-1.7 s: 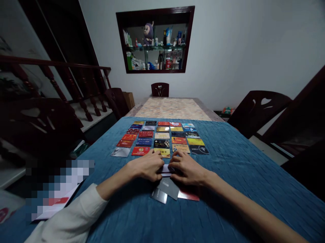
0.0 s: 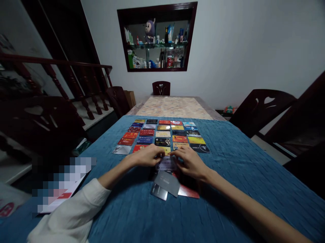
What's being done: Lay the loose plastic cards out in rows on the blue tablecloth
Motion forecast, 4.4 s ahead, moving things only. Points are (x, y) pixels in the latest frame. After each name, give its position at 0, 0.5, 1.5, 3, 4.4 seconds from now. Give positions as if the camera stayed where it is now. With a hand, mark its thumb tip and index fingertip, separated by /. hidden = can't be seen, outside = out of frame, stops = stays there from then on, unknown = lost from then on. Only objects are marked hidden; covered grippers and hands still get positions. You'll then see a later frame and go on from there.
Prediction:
light purple plastic card: (167, 163) (164, 162) (167, 156) (165, 150) (150, 124)
left hand: (158, 159)/(164, 161) (156, 157)/(161, 158) (159, 157)/(165, 152) (157, 155)/(162, 147) (144, 129)/(147, 126)
right hand: (176, 160)/(169, 157) (172, 167)/(167, 155) (176, 161)/(173, 150) (175, 155)/(171, 146) (157, 128)/(156, 126)

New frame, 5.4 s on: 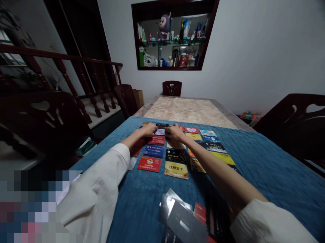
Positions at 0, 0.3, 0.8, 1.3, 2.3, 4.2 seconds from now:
dark gray card with small central logo: (186, 225) (186, 225) (186, 225) (186, 225) (186, 225) (191, 221)
left hand: (152, 134)/(155, 134) (152, 134)/(156, 133) (152, 134)/(157, 132) (153, 133)/(157, 133) (184, 181)/(190, 180) unknown
right hand: (167, 136)/(166, 135) (166, 136)/(165, 134) (165, 135)/(164, 134) (172, 135)/(169, 133) (209, 184)/(204, 181) outside/(197, 237)

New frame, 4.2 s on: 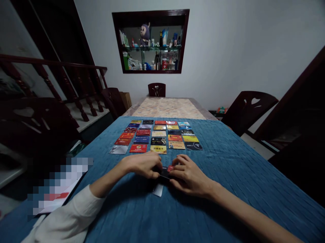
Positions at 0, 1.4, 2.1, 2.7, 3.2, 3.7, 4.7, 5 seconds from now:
dark gray card with small central logo: (166, 173) (170, 164) (172, 157) (174, 161) (173, 160) (173, 155) (184, 144) (194, 148)
right hand: (171, 180)/(169, 179) (176, 163)/(173, 163) (178, 160)/(177, 163) (179, 160)/(174, 160) (176, 165)/(173, 154) (182, 158)/(175, 146) (190, 151)/(188, 136) (200, 155)/(197, 144)

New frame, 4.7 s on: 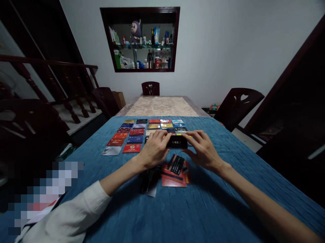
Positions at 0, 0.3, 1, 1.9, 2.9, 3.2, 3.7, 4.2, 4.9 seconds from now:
dark gray card with small central logo: (177, 142) (186, 146) (191, 149) (192, 150) (189, 151) hidden hidden hidden hidden
left hand: (168, 147)/(174, 135) (178, 152)/(181, 143) (187, 155)/(185, 150) (188, 155)/(185, 152) (178, 158)/(174, 156) (185, 171)/(173, 162) (179, 174)/(171, 164) (175, 179)/(171, 170) (171, 169)/(167, 173)
right hand: (182, 148)/(180, 133) (192, 152)/(190, 141) (197, 154)/(193, 147) (197, 154)/(193, 148) (197, 152)/(194, 148) (189, 159)/(179, 155) (188, 169)/(173, 160) (190, 170)/(177, 165) (184, 169)/(178, 166)

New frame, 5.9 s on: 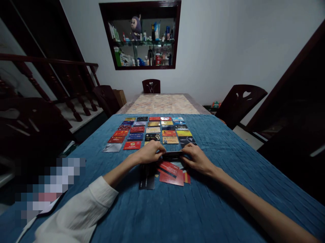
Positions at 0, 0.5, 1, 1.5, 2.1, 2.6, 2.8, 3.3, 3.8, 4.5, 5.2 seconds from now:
black card with rows of text: (172, 155) (173, 151) (173, 151) (171, 151) (167, 147) (167, 145) (166, 145) (167, 144) (162, 141) (148, 126) (142, 117)
left hand: (162, 153)/(164, 158) (162, 152)/(167, 155) (164, 148)/(171, 144) (162, 150)/(164, 150) (160, 147)/(161, 147) (160, 147)/(164, 141) (159, 147)/(165, 140) (160, 151)/(166, 139) (158, 148)/(162, 139) (144, 133)/(148, 127) (138, 123)/(140, 120)
right hand: (182, 156)/(179, 156) (181, 147)/(178, 147) (174, 146)/(170, 144) (173, 150)/(170, 147) (173, 150)/(173, 142) (176, 148)/(173, 140) (176, 149)/(172, 140) (176, 149)/(172, 138) (173, 147)/(168, 136) (158, 133)/(154, 125) (149, 122)/(147, 118)

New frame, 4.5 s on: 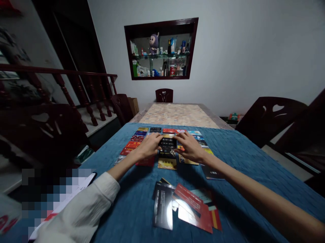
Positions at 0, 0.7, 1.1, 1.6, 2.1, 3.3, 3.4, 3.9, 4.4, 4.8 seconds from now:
black card with rows of text: (168, 144) (158, 129) stops
left hand: (159, 148)/(165, 141) (152, 134)/(155, 131) (151, 131)/(154, 129) (150, 132)/(154, 129) (151, 133)/(154, 131) (152, 133)/(157, 130) (154, 134)/(158, 131) (163, 146)/(166, 145) (176, 179)/(181, 176) (179, 203)/(183, 197)
right hand: (175, 149)/(171, 139) (164, 134)/(162, 130) (162, 131)/(160, 128) (162, 131)/(159, 128) (162, 131)/(159, 130) (164, 131)/(164, 131) (165, 132)/(165, 132) (173, 143)/(172, 144) (187, 170)/(184, 170) (192, 197)/(190, 193)

